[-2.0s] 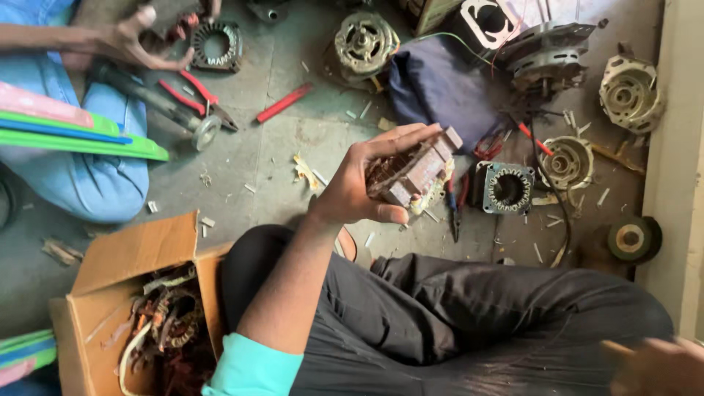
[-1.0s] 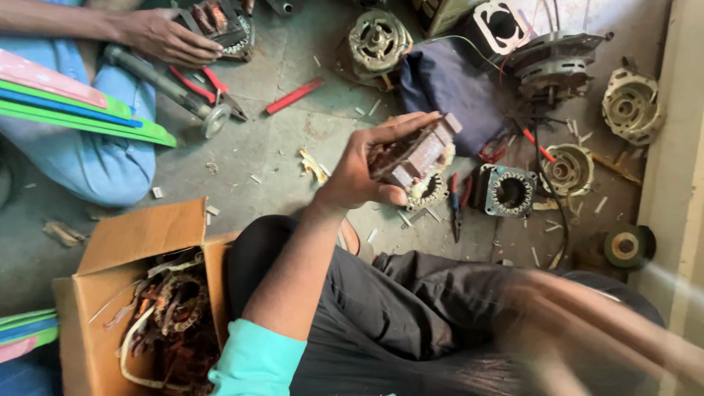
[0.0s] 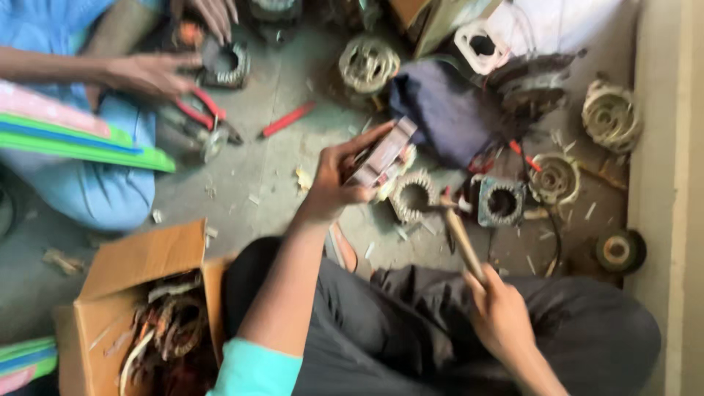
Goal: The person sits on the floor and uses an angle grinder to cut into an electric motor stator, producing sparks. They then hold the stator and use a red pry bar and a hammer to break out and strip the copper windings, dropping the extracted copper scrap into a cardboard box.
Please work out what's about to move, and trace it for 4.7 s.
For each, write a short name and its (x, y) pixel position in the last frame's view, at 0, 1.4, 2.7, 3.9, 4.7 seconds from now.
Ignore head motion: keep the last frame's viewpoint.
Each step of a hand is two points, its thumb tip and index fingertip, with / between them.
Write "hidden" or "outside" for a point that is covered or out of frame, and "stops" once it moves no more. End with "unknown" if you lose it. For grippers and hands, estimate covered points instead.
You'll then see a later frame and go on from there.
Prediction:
brown stator with copper windings and yellow lead: (382, 156) (372, 155) (382, 163) (400, 166) (382, 148)
wooden-handled hammer: (462, 242) (505, 249) (405, 291) (645, 342) (595, 242)
left hand: (381, 199)/(405, 122) (355, 195)/(387, 120) (351, 200)/(400, 127) (364, 204)/(409, 141) (364, 163)/(396, 122)
right hand: (476, 275)/(476, 276) (500, 285)/(492, 279) (428, 315)/(433, 304) (638, 313)/(635, 292) (540, 285)/(536, 284)

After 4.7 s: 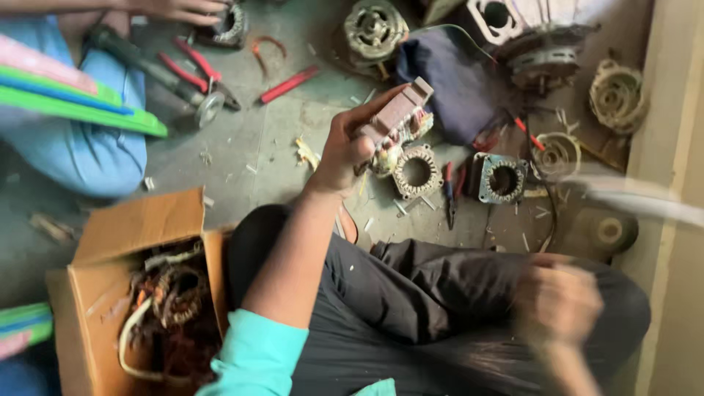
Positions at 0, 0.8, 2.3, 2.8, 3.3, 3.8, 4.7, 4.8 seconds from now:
brown stator with copper windings and yellow lead: (394, 123) (470, 85) (498, 175) (502, 206) (484, 248) (490, 232) (433, 153) (435, 151)
wooden-handled hammer: (594, 225) (495, 203) (494, 149) (488, 161) (468, 189) (499, 212) (540, 163) (535, 157)
left hand: (377, 138)/(408, 96) (449, 147)/(457, 66) (494, 223)/(509, 138) (511, 253)/(524, 146) (476, 245)/(521, 210) (493, 220)/(513, 200) (430, 202)/(447, 129) (440, 198)/(443, 119)
right hand: (537, 264)/(532, 264) (502, 225)/(502, 233) (514, 181)/(489, 199) (518, 222)/(485, 214) (488, 277)/(469, 239) (469, 255)/(463, 246) (517, 187)/(517, 171) (516, 184)/(515, 167)

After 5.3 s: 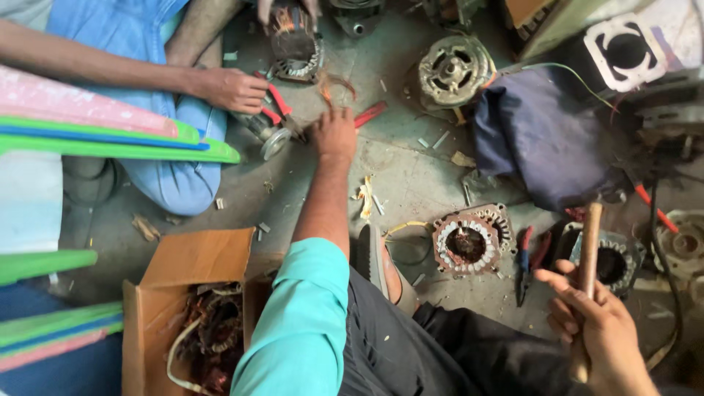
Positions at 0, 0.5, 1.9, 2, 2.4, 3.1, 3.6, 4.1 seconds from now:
brown stator with copper windings and yellow lead: (465, 243) (465, 243) (412, 239) (410, 238) (411, 234) (469, 243) (481, 249) (481, 249)
wooden-handled hammer: (590, 264) (574, 265) (561, 266) (562, 261) (564, 259) (568, 263) (558, 246) (530, 250)
red flat pry bar: (361, 118) (337, 104) (243, 45) stops
left hand: (359, 126)/(347, 109) (334, 126)/(327, 121) (429, 273)/(419, 207) (418, 268)/(421, 205) (424, 261)/(421, 203) (467, 281)/(501, 210) (476, 221)/(456, 167) (352, 78)/(312, 59)
right hand: (569, 288)/(562, 263) (556, 291)/(546, 267) (544, 288)/(533, 263) (543, 288)/(536, 263) (545, 282)/(536, 262) (554, 285)/(545, 262) (550, 299)/(564, 285) (534, 294)/(548, 255)

